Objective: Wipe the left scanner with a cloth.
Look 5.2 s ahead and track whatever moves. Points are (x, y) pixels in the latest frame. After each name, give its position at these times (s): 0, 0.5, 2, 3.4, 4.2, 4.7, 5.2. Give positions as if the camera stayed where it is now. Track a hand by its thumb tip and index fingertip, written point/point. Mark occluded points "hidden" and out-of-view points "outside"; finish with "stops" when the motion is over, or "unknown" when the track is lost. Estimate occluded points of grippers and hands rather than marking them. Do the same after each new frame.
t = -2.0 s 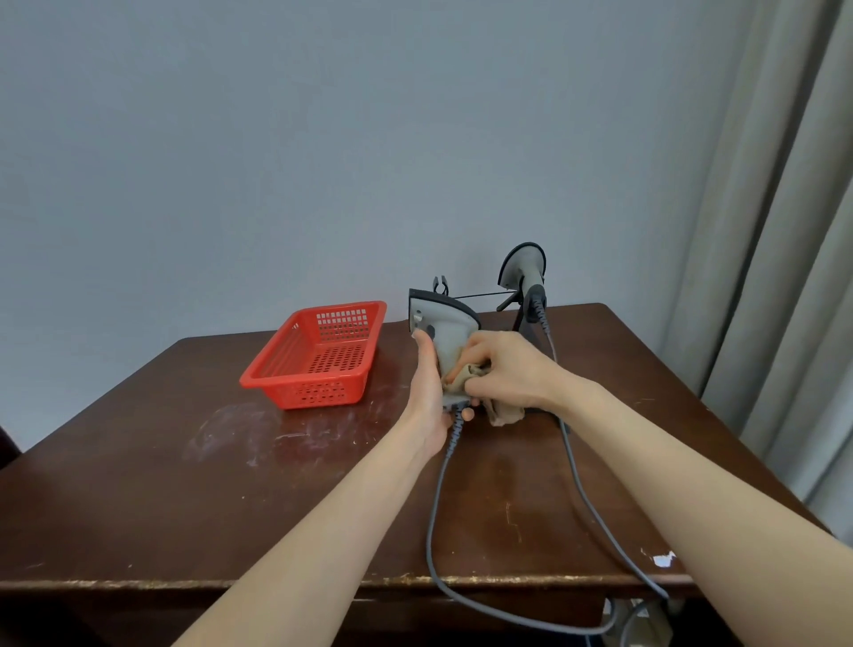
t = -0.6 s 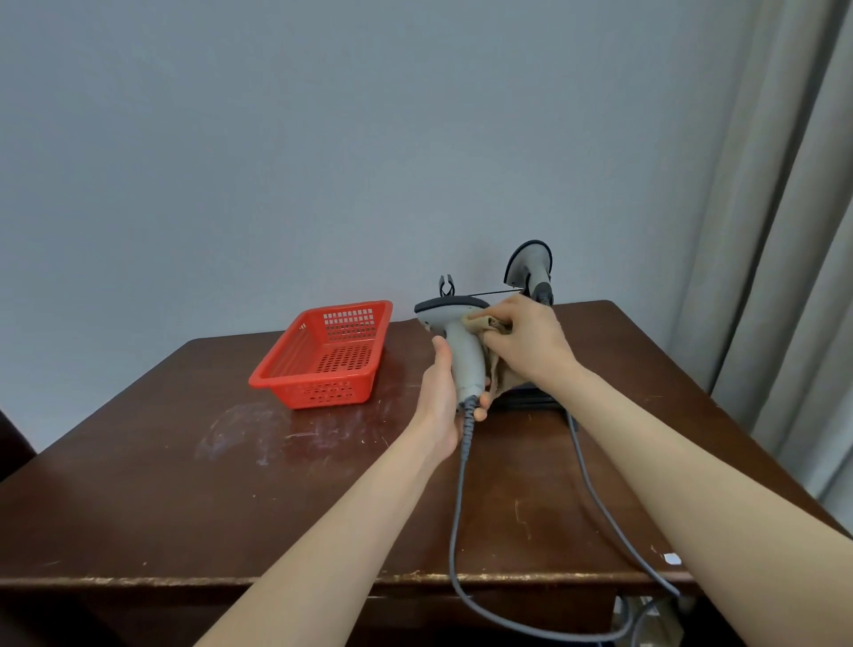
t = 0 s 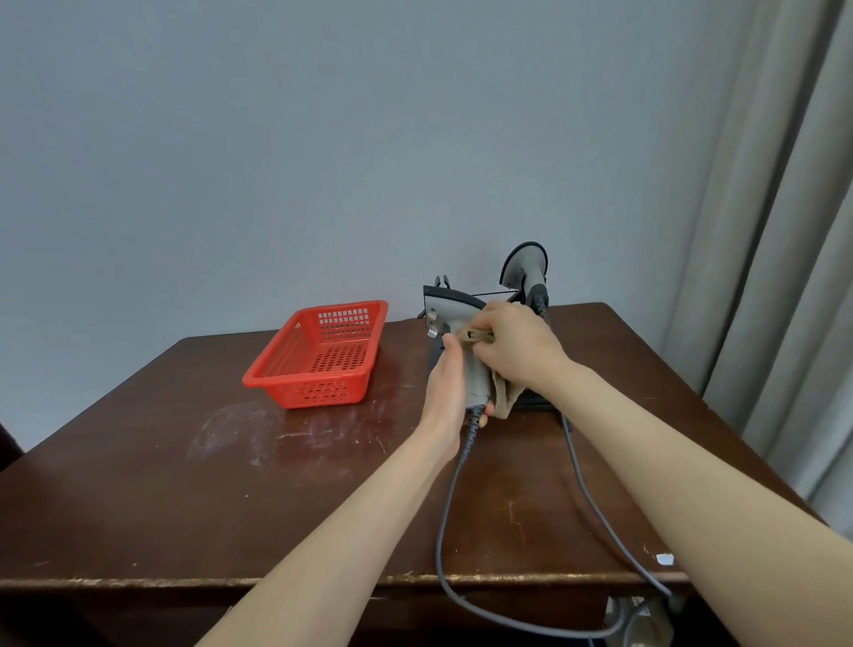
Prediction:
gray corded barcode scanner: (464, 341) (461, 346) (453, 344) (434, 342) (454, 347) stops
beige frayed cloth: (501, 379) (498, 381) (485, 353) (504, 394) (485, 365) (492, 380) (493, 386)
left hand: (451, 329)/(487, 361) (445, 333)/(488, 370) (439, 345)/(468, 374) (439, 345)/(460, 356) (445, 352)/(471, 365) (440, 353)/(471, 372) (431, 349)/(475, 370)
right hand: (481, 339)/(473, 348) (469, 344)/(467, 350) (481, 314)/(464, 304) (482, 356)/(478, 358) (473, 336)/(456, 327) (467, 351)/(457, 349) (465, 354)/(456, 354)

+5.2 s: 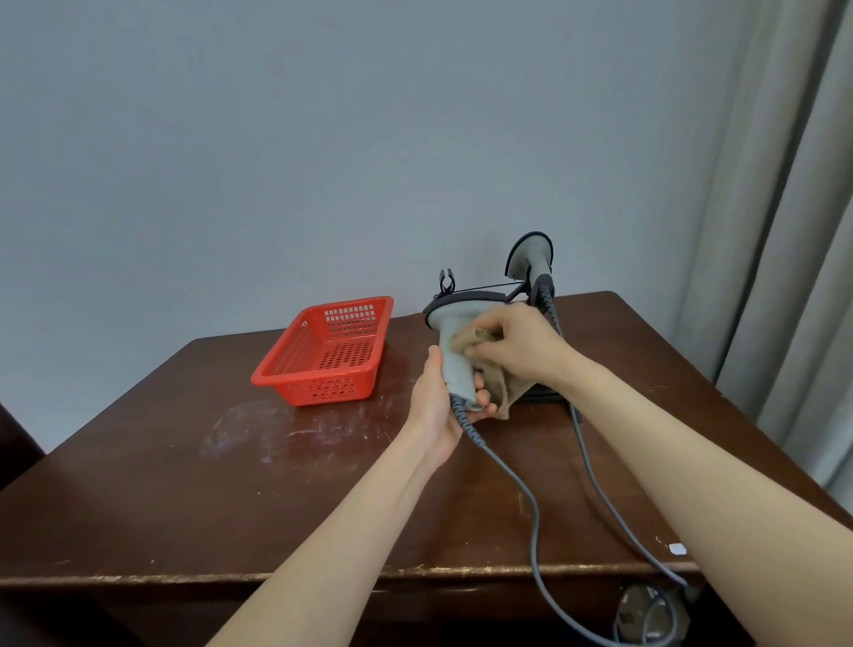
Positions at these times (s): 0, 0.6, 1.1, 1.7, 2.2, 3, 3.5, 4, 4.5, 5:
gray corded barcode scanner: (456, 343) (459, 345) (461, 341) (472, 329) (483, 337) (485, 336) (491, 342) (487, 333) (462, 319) (470, 321)
beige frayed cloth: (500, 379) (502, 397) (501, 373) (534, 368) (527, 398) (529, 387) (527, 395) (518, 403) (530, 406) (511, 374)
left hand: (436, 344)/(481, 363) (441, 343)/(482, 367) (442, 337)/(482, 359) (455, 341)/(483, 352) (466, 348)/(502, 359) (476, 351)/(502, 361) (464, 329)/(508, 347) (441, 317)/(500, 340) (438, 328)/(475, 345) (453, 340)/(488, 361)
right hand: (470, 348)/(462, 348) (466, 374)/(462, 370) (470, 336)/(466, 336) (532, 320)/(514, 311) (493, 357)/(479, 358) (500, 342)/(488, 343) (496, 351)/(503, 358) (477, 367)/(478, 373) (506, 364)/(539, 360) (490, 342)/(487, 340)

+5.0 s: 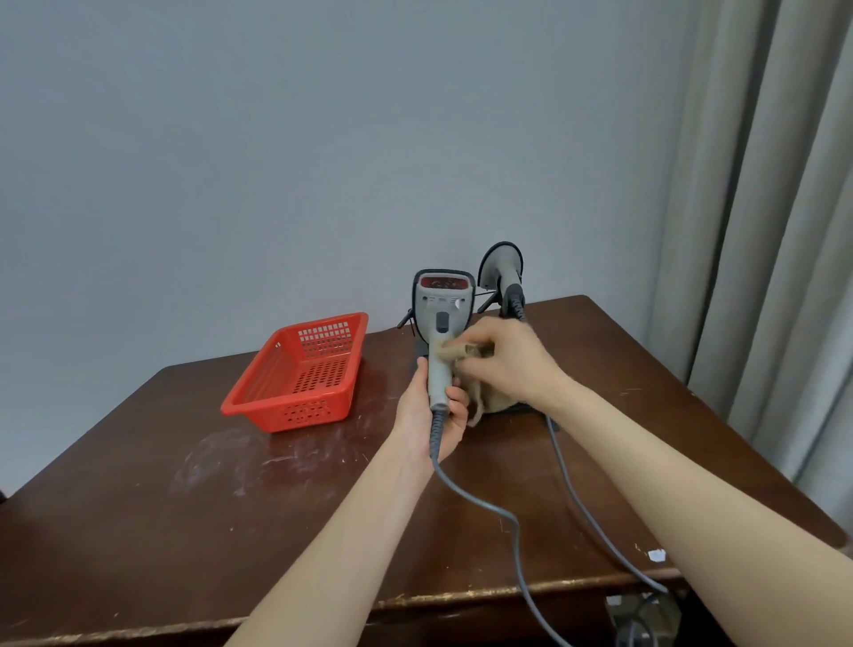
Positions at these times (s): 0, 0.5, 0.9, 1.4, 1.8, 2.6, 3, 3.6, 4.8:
gray corded barcode scanner: (441, 336) (444, 340) (445, 341) (439, 338) (435, 343) (457, 354) (458, 361) (447, 373) (434, 349)
beige frayed cloth: (484, 388) (478, 406) (491, 364) (484, 400) (494, 373) (499, 385) (500, 388) (492, 413) (493, 360)
left hand: (425, 356)/(461, 376) (432, 360)/(467, 376) (449, 355)/(471, 367) (432, 333)/(476, 365) (447, 358)/(468, 370) (446, 353)/(486, 381) (450, 362)/(482, 383) (430, 368)/(470, 395) (443, 343)/(467, 371)
right hand: (461, 357)/(459, 355) (456, 386)/(446, 388) (491, 329)/(481, 324) (464, 378)/(446, 373) (491, 345)/(477, 336) (480, 343)/(465, 339) (484, 344)/(475, 342) (468, 378)/(456, 375) (497, 314)/(469, 329)

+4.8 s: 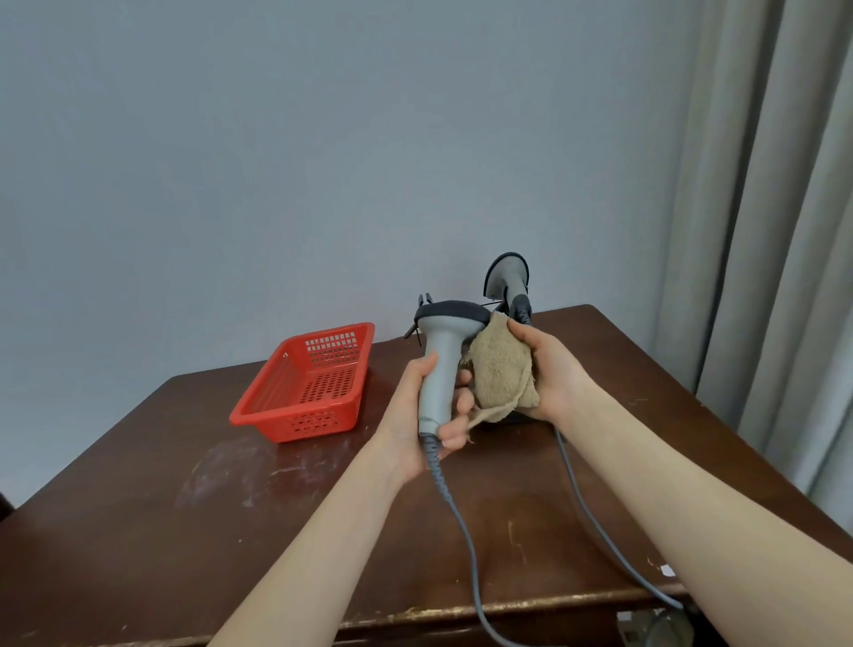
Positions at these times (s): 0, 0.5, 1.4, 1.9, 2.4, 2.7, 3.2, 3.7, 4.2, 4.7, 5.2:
gray corded barcode scanner: (443, 360) (428, 362) (454, 389) (450, 389) (450, 391) (446, 393) (444, 395) (448, 396) (438, 401) stops
beige frayed cloth: (501, 371) (501, 365) (503, 385) (497, 392) (494, 392) (515, 401) (519, 399) (511, 393) (525, 405) (506, 415) (513, 418)
left hand: (452, 355)/(476, 383) (437, 360)/(448, 366) (447, 365)/(478, 395) (440, 367)/(474, 396) (440, 370)/(473, 399) (436, 371)/(469, 401) (435, 373)/(464, 404) (440, 373)/(466, 404) (429, 378)/(457, 410) stops
right hand: (504, 326)/(477, 340) (501, 315)/(493, 321) (477, 334)/(470, 342) (469, 339)/(452, 337) (470, 345)/(457, 349) (495, 350)/(483, 366) (488, 350)/(482, 358) (489, 351)/(476, 358) (520, 354)/(490, 340) (481, 367)/(481, 348) (499, 366)/(503, 364)

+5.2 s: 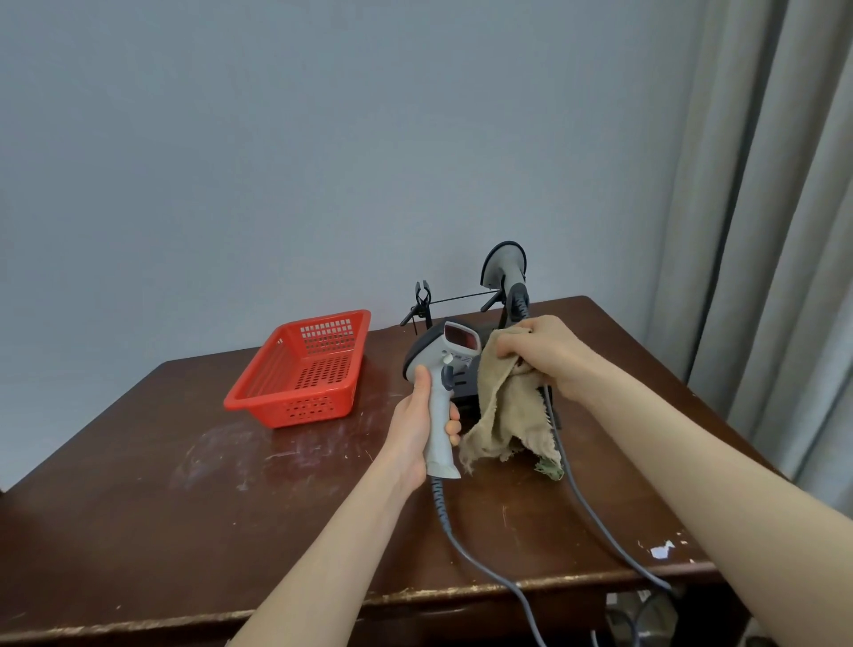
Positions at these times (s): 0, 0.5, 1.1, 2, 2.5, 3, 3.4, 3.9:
right hand: (498, 352)/(502, 350) (480, 342)/(474, 349) (475, 336)/(462, 343) (480, 336)/(485, 345) (496, 331)/(485, 335) (468, 334)/(456, 322) (477, 334)/(490, 352) (480, 336)/(492, 352)

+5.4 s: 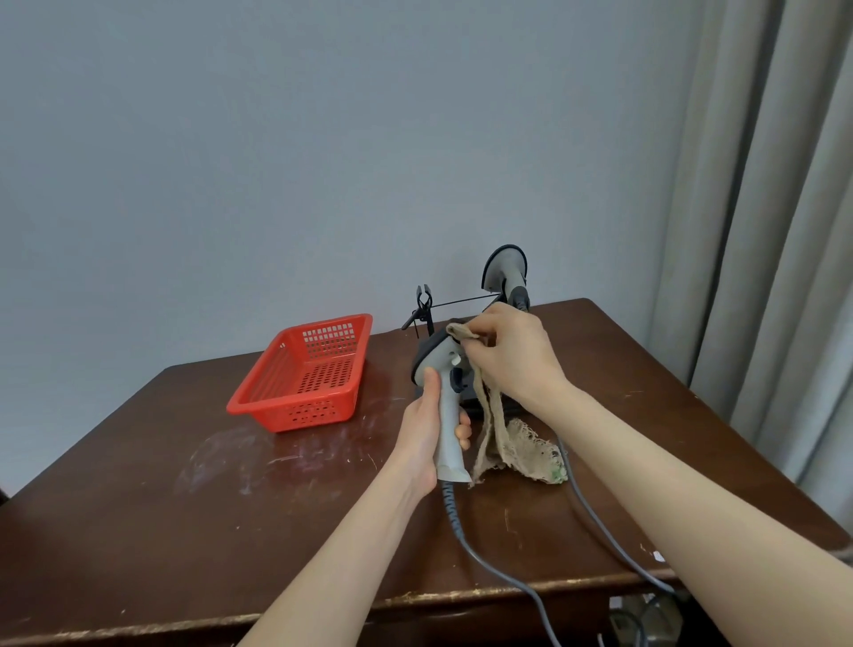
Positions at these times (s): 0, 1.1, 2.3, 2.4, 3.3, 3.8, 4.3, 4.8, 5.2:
beige frayed cloth: (505, 424) (519, 425) (524, 425) (534, 415) (533, 421) (537, 410) (513, 419) (529, 430) (532, 412)
right hand: (465, 331)/(461, 352) (497, 342)/(490, 352) (507, 346)/(493, 342) (519, 343)/(509, 335) (484, 342)/(483, 350) (486, 323)/(492, 322) (462, 335)/(460, 331) (495, 346)/(471, 351) (495, 333)/(509, 344)

